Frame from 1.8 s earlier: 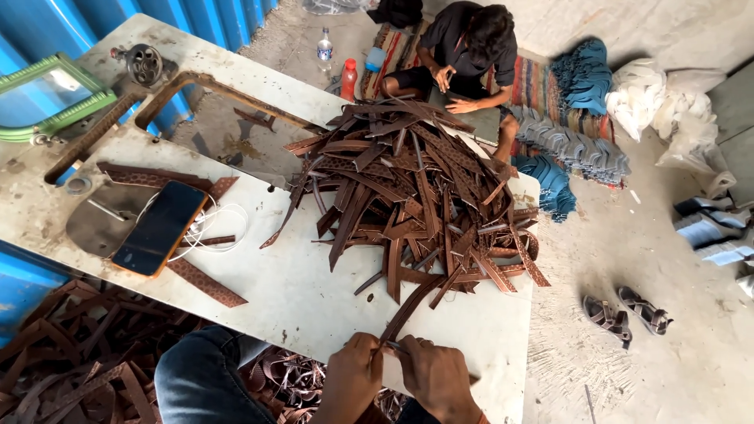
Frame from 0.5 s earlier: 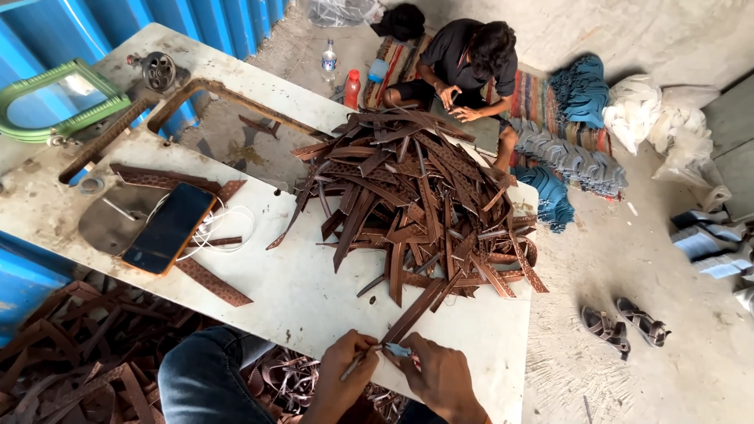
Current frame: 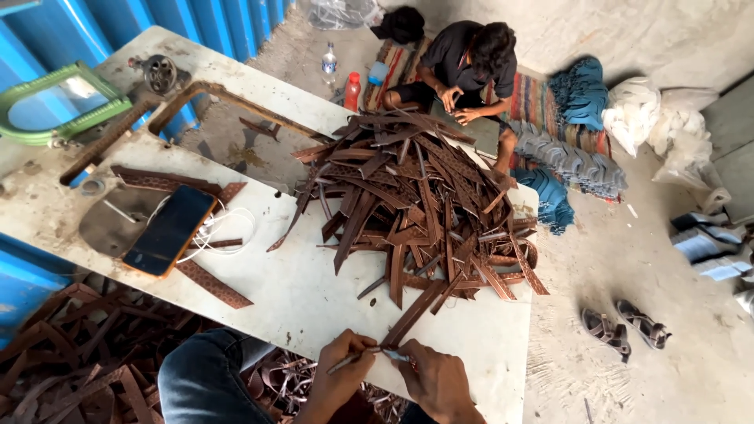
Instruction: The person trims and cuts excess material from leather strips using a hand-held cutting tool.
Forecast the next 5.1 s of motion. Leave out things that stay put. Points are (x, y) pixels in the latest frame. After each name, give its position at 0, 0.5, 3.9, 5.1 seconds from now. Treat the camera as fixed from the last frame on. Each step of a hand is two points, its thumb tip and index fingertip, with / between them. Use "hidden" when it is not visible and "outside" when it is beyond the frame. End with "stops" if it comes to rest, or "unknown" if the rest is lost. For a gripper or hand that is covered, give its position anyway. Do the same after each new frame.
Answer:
red-handled thread snips: (397, 356) (395, 355) (429, 398) (432, 371)
brown leather sandal strap: hidden hidden (389, 365) (394, 338)
left hand: (371, 349)/(365, 348) (370, 348)/(365, 346) (389, 362)/(387, 350) (391, 354)/(392, 345)
right hand: (398, 361)/(405, 356) (394, 361)/(401, 356) (429, 403)/(433, 383) (423, 372)/(431, 361)

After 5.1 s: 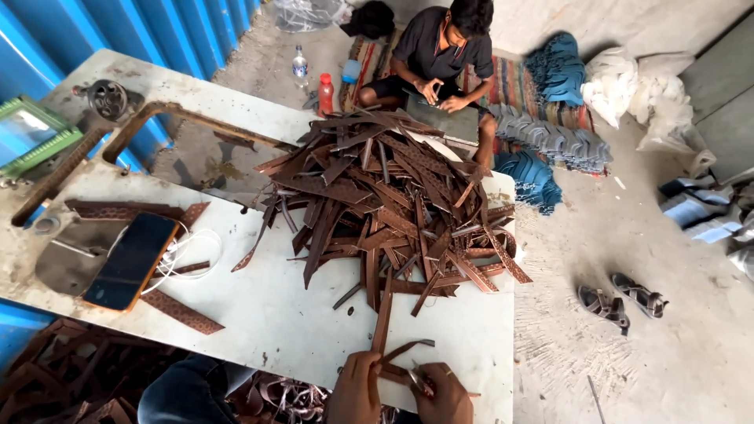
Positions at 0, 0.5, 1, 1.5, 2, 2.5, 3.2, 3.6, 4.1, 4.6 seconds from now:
red-handled thread snips: (421, 382) (429, 351) (412, 372) (403, 373) (395, 364) stops
left hand: (376, 368)/(378, 358) (383, 369)/(379, 358) (380, 365)/(380, 362) (380, 360)/(379, 362) (382, 363)/(380, 363) (381, 363)/(380, 366) (383, 363)/(382, 367) (383, 363)/(381, 363) (382, 364)/(380, 367) (387, 376)/(388, 372)
right hand: (412, 383)/(419, 371) (431, 355)/(429, 342) (411, 375)/(413, 363) (408, 378)/(410, 359) (403, 377)/(403, 358) (404, 378)/(405, 363) (408, 378)/(406, 361) (403, 374)/(403, 363) (407, 376)/(406, 360) (400, 374)/(403, 360)

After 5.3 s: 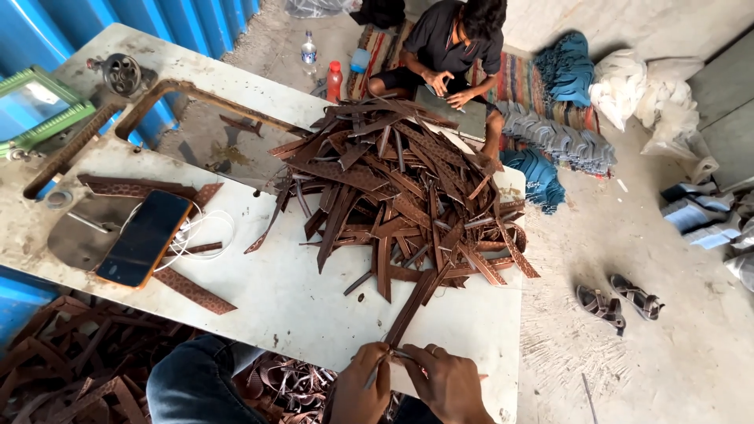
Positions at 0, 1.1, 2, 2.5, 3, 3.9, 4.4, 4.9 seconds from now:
left hand: (385, 359)/(383, 353) (379, 350)/(378, 350) (375, 352)/(374, 352) (376, 360)/(375, 351) (368, 351)/(373, 351) (365, 360)/(365, 353) (363, 360)/(364, 352) (380, 348)/(373, 346)
right hand: (409, 362)/(407, 345) (408, 360)/(404, 350) (402, 367)/(406, 359) (395, 359)/(399, 353) (398, 366)/(400, 358) (394, 362)/(395, 353) stops

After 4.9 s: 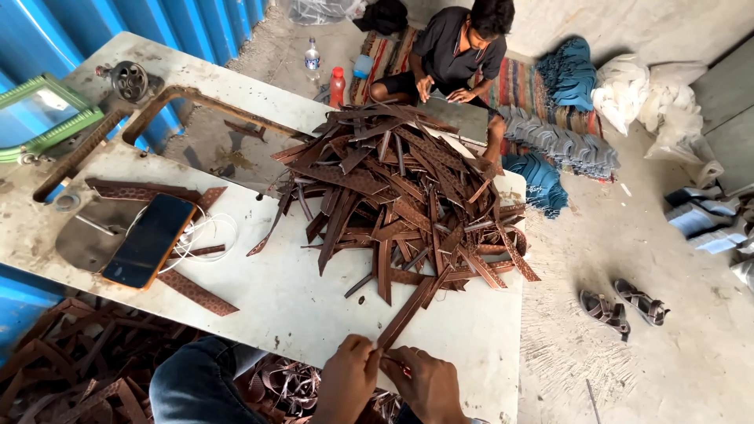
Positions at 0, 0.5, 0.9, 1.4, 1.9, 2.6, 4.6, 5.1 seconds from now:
red-handled thread snips: (398, 365) (393, 366) (393, 367) (390, 362) (392, 363) (383, 360) (515, 241) (554, 331)
brown leather sandal strap: hidden hidden hidden hidden hidden hidden (482, 240) (495, 321)
left hand: (379, 354)/(373, 351) (367, 351)/(362, 355) (361, 345)/(358, 357) (359, 347)/(359, 357) (360, 346)/(359, 355) (350, 349)/(357, 356) unknown
right hand: (388, 364)/(392, 358) (387, 370)/(389, 359) (387, 367)/(390, 360) (385, 363)/(389, 356) (386, 364)/(390, 358) (379, 363)/(385, 356) (521, 250)/(531, 237) (549, 302)/(522, 286)

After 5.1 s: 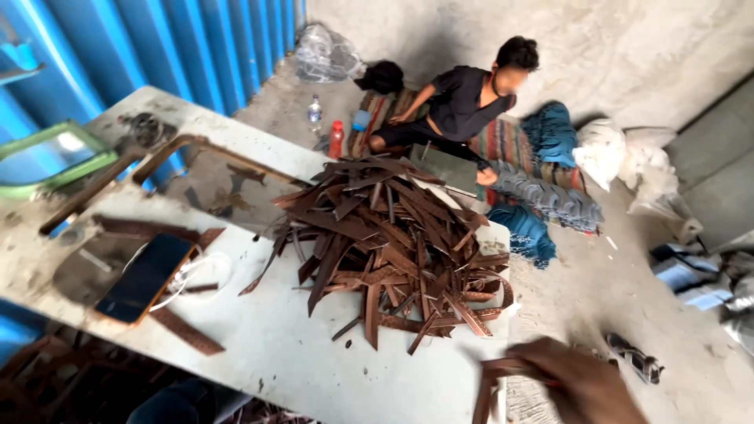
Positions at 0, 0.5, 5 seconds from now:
red-handled thread snips: (551, 384) (439, 414) hidden
brown leather sandal strap: (495, 371) (376, 372) (394, 362)
right hand: (547, 354)/(520, 335) (464, 384)/(439, 363) unknown

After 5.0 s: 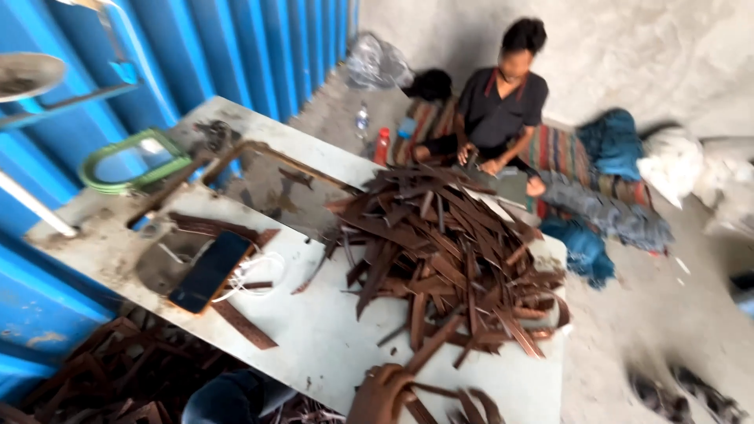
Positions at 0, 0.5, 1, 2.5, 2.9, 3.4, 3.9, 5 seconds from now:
red-handled thread snips: hidden hidden (425, 406) (431, 400) (433, 401) (432, 396) (429, 392) (441, 399)
left hand: (412, 398)/(408, 385) (418, 398)/(410, 386) (412, 390)/(407, 391) (415, 386)/(409, 389) (409, 383)/(406, 387) (410, 384)/(406, 388) stops

